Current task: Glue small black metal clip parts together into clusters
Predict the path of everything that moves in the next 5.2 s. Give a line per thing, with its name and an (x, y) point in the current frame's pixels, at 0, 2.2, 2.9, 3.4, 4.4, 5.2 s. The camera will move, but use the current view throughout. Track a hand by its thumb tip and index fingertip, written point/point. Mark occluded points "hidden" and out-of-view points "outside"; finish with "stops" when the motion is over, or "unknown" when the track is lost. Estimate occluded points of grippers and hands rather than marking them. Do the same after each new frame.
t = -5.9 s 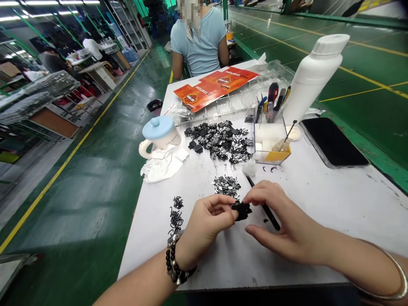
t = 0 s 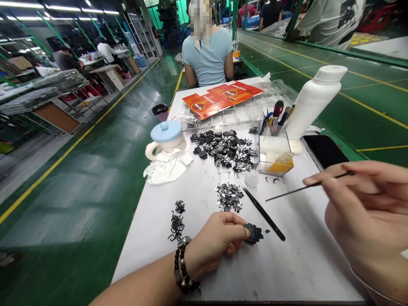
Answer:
black metal emblem piece: (254, 234) (253, 230) (252, 229) (252, 229) (253, 230) (252, 224)
thin black-handled pick: (309, 186) (330, 142) (275, 214) (277, 205) hidden (289, 151)
left hand: (250, 235)/(246, 229) (250, 233)/(245, 227) (250, 230)/(244, 224) (251, 231)/(244, 224) (251, 233)/(245, 225) (250, 226)/(246, 219)
right hand: (315, 189)/(343, 169) (344, 139)/(373, 117) (282, 212)/(289, 199) (290, 200)/(302, 184) unknown

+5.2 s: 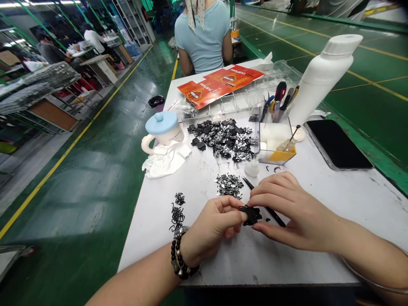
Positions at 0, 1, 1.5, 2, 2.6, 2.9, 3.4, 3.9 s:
small white glue squeeze bottle: (252, 167) (252, 167) (252, 167) (252, 167) (253, 166) (274, 159) (308, 191) (293, 222)
black and silver metal emblem piece: hidden hidden hidden hidden (240, 201) (245, 212) (243, 213) (247, 216)
left hand: (249, 217)/(245, 209) (252, 219)/(248, 210) (252, 211)/(250, 206) (209, 146)/(208, 140) (239, 196)/(246, 195) (253, 220)/(247, 196) (250, 220)/(244, 204) (251, 225)/(247, 207)

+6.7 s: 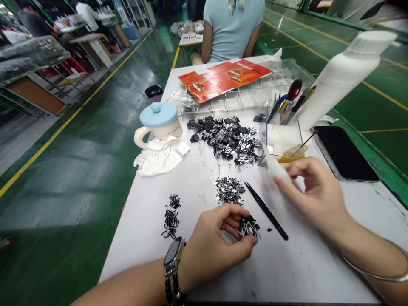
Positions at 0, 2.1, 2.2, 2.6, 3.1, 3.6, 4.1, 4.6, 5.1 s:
small white glue squeeze bottle: (278, 171) (263, 171) stops
black and silver metal emblem piece: (249, 227) hidden hidden (276, 295) (271, 287) (259, 252) (256, 247) (246, 226) (246, 227)
tiny black metal clip part: hidden hidden hidden hidden hidden (265, 214) (254, 211) (268, 210) (256, 223)

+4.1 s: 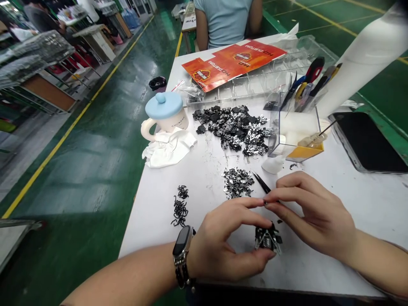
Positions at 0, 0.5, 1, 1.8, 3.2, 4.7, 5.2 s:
black and silver metal emblem piece: (268, 238) (257, 217) (257, 218) (257, 216) (258, 215) (257, 215) (254, 210)
tiny black metal clip part: (265, 202) (281, 201) (268, 215) (266, 214) (264, 212) (263, 215) (260, 211)
left hand: (271, 254)/(272, 229) (261, 230)/(265, 206) (261, 230)/(263, 202) (264, 234)/(257, 204) (264, 237)/(258, 205) (267, 233)/(254, 206) (261, 229)/(252, 203)
right hand: (272, 202)/(267, 200) (276, 205)/(273, 199) (269, 219)/(265, 212) (268, 220)/(264, 213) (268, 215)/(269, 218) (264, 216)/(267, 221) (262, 211)/(264, 218)

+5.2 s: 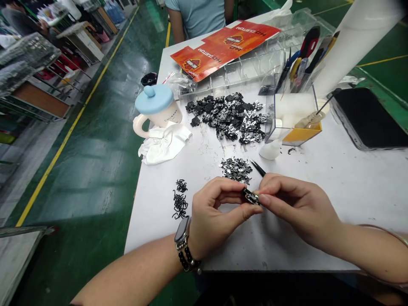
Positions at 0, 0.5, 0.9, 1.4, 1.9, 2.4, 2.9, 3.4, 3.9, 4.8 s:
black and silver metal emblem piece: (251, 196) (254, 202) (259, 209) (263, 217) (263, 216) (263, 216) (262, 215) (260, 211) (261, 212) (253, 202)
left hand: (259, 214)/(249, 189) (262, 220)/(252, 194) (267, 231)/(257, 200) (275, 244)/(266, 205) (273, 240)/(266, 204) (275, 241)/(264, 204) (271, 240)/(264, 202) (269, 235)/(258, 201) (270, 235)/(257, 201) (261, 218)/(250, 196)
right hand: (259, 196)/(261, 203) (263, 199)/(260, 203) (266, 210)/(267, 209) (268, 216)/(269, 215) (271, 215)/(267, 215) (275, 214)/(269, 217) (277, 214)/(272, 220) (266, 206)/(264, 212) (267, 206)/(265, 217) (274, 211)/(259, 205)

